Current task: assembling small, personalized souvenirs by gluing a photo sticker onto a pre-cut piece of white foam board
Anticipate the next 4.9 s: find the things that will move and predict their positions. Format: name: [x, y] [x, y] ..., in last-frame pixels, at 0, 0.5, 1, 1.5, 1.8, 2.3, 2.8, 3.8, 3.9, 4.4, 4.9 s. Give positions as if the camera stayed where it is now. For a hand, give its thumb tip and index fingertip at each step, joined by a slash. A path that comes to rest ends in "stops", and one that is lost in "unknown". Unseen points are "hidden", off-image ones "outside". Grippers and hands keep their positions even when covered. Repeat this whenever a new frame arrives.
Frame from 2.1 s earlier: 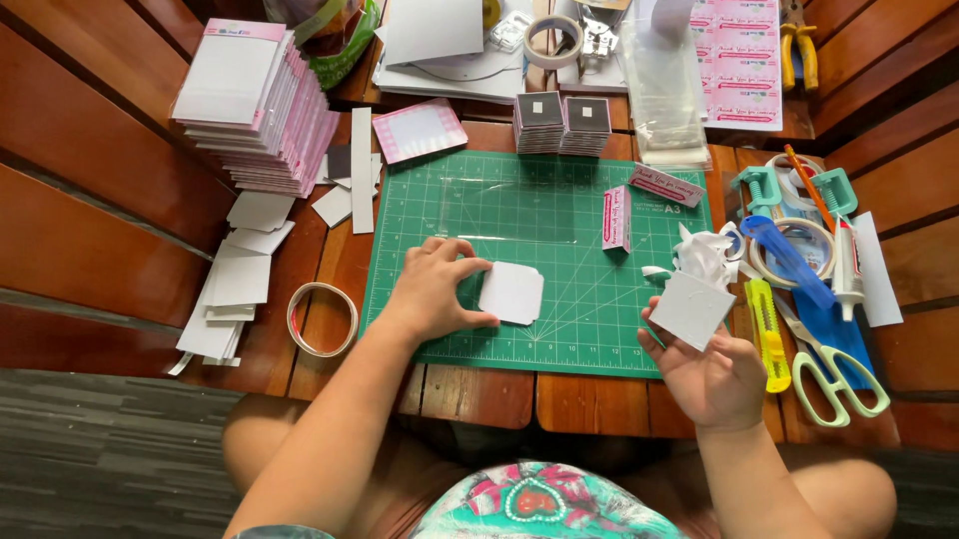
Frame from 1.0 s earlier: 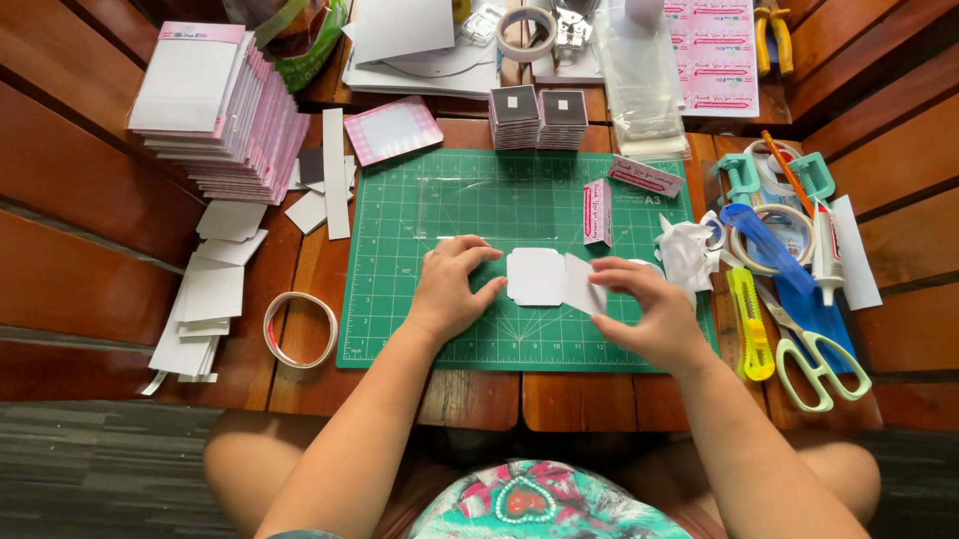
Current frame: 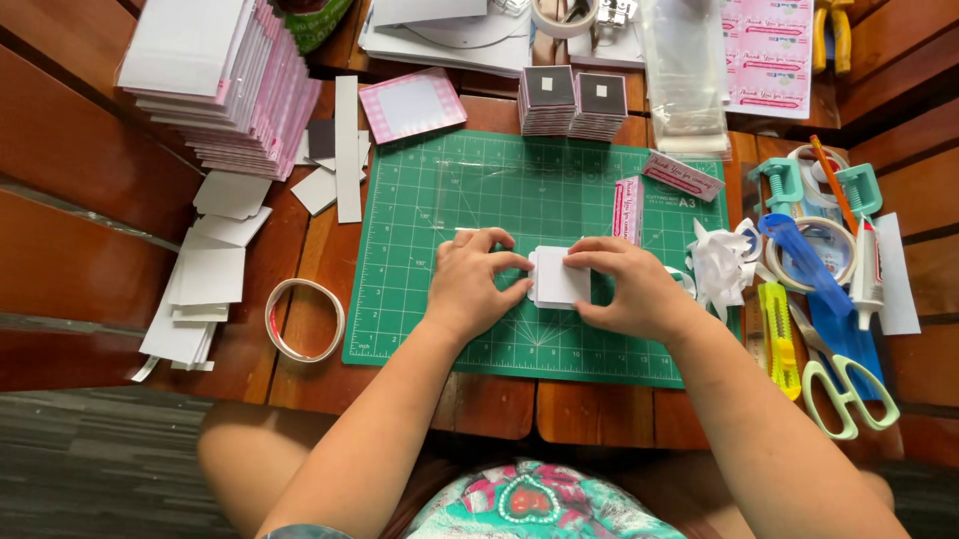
left hand: [527, 285]/[526, 272] [526, 285]/[527, 272] [528, 285]/[527, 272] [525, 286]/[526, 273] [527, 285]/[525, 273] [525, 285]/[525, 273] [526, 285]/[525, 272] [526, 286]/[525, 273] [526, 286]/[526, 273] [546, 303]/[546, 268] [548, 308]/[551, 250]

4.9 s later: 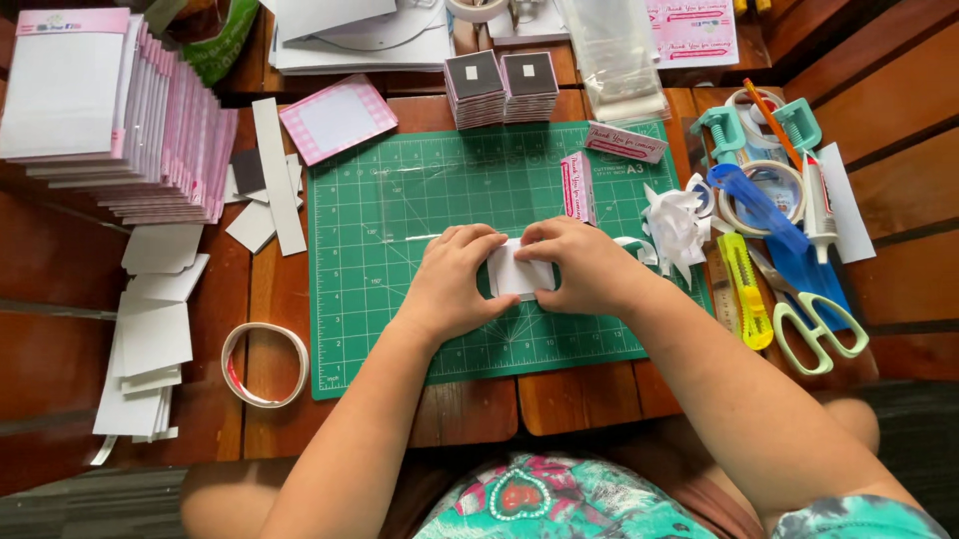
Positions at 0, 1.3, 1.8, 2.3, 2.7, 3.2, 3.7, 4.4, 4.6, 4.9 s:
left hand: [512, 301]/[505, 242] [512, 300]/[508, 250] [512, 299]/[509, 249] [513, 298]/[509, 248] [513, 297]/[509, 247] [495, 289]/[488, 242] [491, 275]/[487, 256] [491, 280]/[490, 268] stops
right hand: [539, 295]/[519, 261] [567, 275]/[562, 263] [552, 280]/[553, 266] [552, 280]/[553, 265] [552, 279]/[554, 265] [556, 279]/[551, 260] stops

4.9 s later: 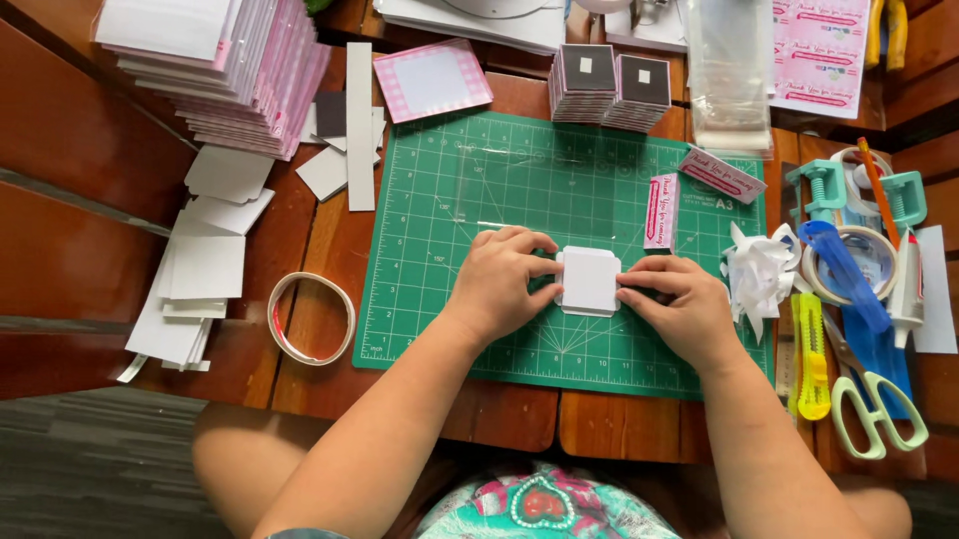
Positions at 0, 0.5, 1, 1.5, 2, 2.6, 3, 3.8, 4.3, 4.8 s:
left hand: [556, 291]/[558, 274] [556, 290]/[560, 275] [556, 289]/[563, 277] [558, 290]/[566, 275] [558, 291]/[567, 275] [560, 290]/[572, 273] [562, 291]/[574, 272] [565, 291]/[579, 272] [565, 290]/[576, 273] [561, 290]/[570, 272]

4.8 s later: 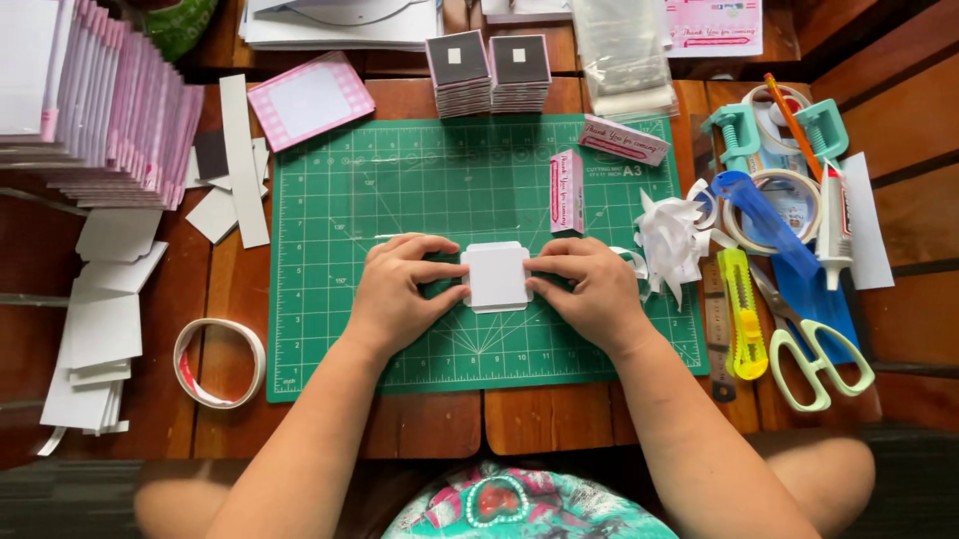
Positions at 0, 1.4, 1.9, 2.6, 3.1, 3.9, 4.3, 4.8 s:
white foam board square: [496, 277] [494, 276] [495, 276] [498, 276] [495, 276] [478, 267] hidden hidden
pink photo sticker with white back: [496, 277] [496, 277] [496, 277] [496, 277] [495, 276] [476, 265] [484, 268] [485, 264]
left hand: [464, 291]/[468, 271] [464, 284]/[466, 273] [484, 274]/[478, 262] [484, 278]/[475, 269] [443, 252]/[430, 233] [416, 268]/[408, 244] [468, 272]/[456, 267] [472, 269]/[453, 272]
right hand: [530, 279]/[527, 266] [528, 279]/[523, 264] [517, 279]/[517, 267] [520, 282]/[519, 271] [505, 302]/[492, 266] [481, 306]/[477, 233] [507, 301]/[497, 232] [483, 277]/[499, 260]

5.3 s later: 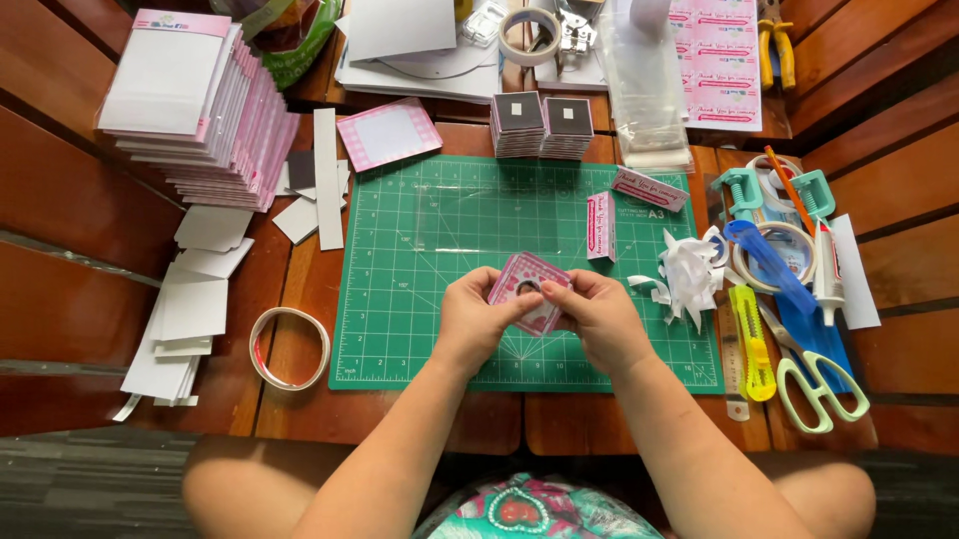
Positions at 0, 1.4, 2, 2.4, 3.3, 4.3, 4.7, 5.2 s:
pink photo sticker with white back: [529, 292] [509, 310] [517, 307] [519, 301] [512, 292] [502, 291] stops
blue squeegee with black edge: [814, 343] [808, 317] [826, 346] [822, 350] [871, 401] [546, 294] stops
left hand: [541, 295]/[517, 289] [502, 303]/[475, 285] [533, 340]/[531, 303] [539, 329]/[530, 287] [518, 325]/[514, 290] [491, 321]/[468, 266] stops
right hand: [542, 284]/[546, 287] [824, 349]/[856, 347] [802, 376]/[866, 376] [798, 384]/[865, 405] [953, 374]/[924, 337] [530, 310]/[497, 291] [530, 310]/[495, 289] [524, 302]/[492, 286]

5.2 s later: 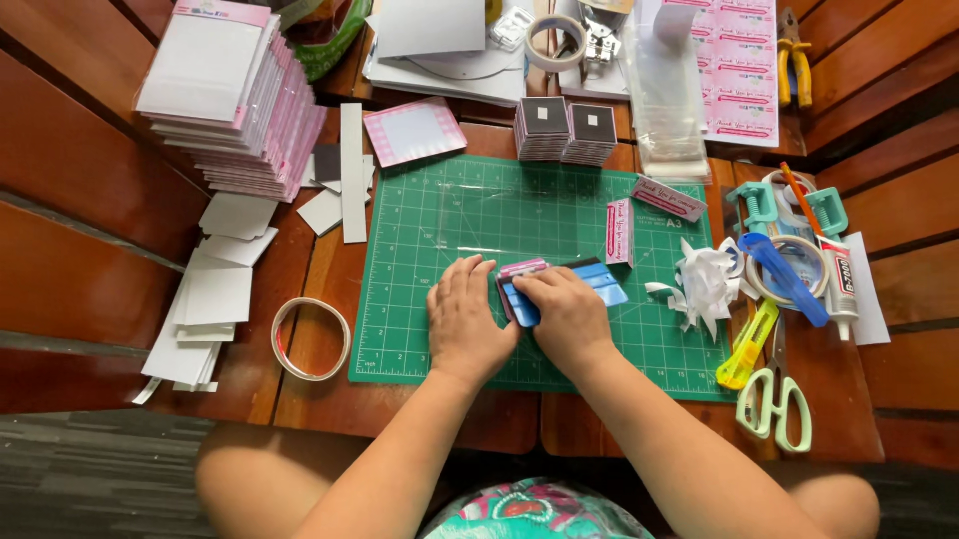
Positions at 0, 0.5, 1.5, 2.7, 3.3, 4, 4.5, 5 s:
pink photo sticker with white back: [524, 290] [525, 288] [530, 289] [523, 289] [528, 289] [530, 291] [530, 288] [543, 244]
blue squeegee with black edge: [565, 292] [566, 294] [578, 319] [560, 286] [570, 302] [594, 338] [650, 377] [649, 381]
left hand: [513, 320]/[492, 267] [513, 323]/[493, 269] [507, 337]/[516, 268] [496, 327]/[493, 258] [494, 326]/[514, 275] [523, 346]/[536, 291] [535, 307]/[539, 288] [523, 255]/[537, 215]
right hand: [545, 302]/[515, 285] [543, 304]/[515, 292] [555, 328]/[526, 317] [531, 291]/[518, 286] [545, 309]/[525, 307] [606, 357]/[570, 327] [634, 345]/[662, 310] [613, 321]/[633, 291]

